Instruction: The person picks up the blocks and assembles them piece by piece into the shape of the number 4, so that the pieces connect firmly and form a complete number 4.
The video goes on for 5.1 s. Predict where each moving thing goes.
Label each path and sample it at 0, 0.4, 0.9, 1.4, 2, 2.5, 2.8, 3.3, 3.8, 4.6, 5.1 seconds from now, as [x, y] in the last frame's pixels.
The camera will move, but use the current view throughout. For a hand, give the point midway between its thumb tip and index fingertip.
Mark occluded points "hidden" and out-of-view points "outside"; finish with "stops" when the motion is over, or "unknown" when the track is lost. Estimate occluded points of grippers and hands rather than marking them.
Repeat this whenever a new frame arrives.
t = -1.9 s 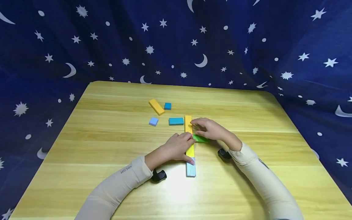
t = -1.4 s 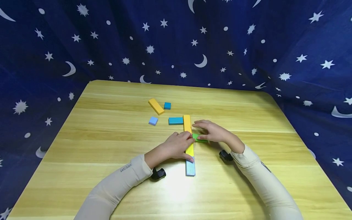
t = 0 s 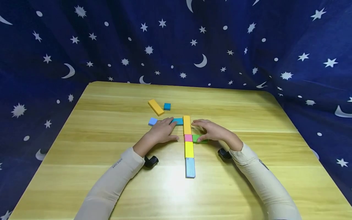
teal rectangular block: [176, 122] [176, 122] [174, 125] [175, 126] [176, 129] [176, 133] stops
left hand: [182, 131] [179, 131] [178, 135] [177, 136] [178, 138] stops
right hand: [198, 134] [191, 144] [192, 145] [191, 147] [193, 145] [192, 147] [191, 149] unknown

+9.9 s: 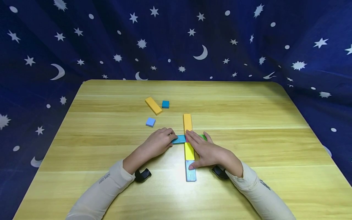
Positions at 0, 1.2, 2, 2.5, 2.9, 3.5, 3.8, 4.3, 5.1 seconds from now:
lavender square block: [150, 122] [150, 122] [150, 122] [150, 122] [150, 122] [150, 122] [150, 122] [155, 128] [162, 137]

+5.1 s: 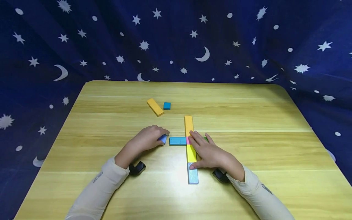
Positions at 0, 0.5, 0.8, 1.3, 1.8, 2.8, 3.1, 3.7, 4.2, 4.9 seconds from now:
long orange block: [155, 107] [155, 107] [155, 107] [155, 107] [155, 107] [161, 118] [164, 122] stops
left hand: [169, 139] [170, 140] [171, 140] [171, 140] [167, 120] [166, 123] [168, 127] stops

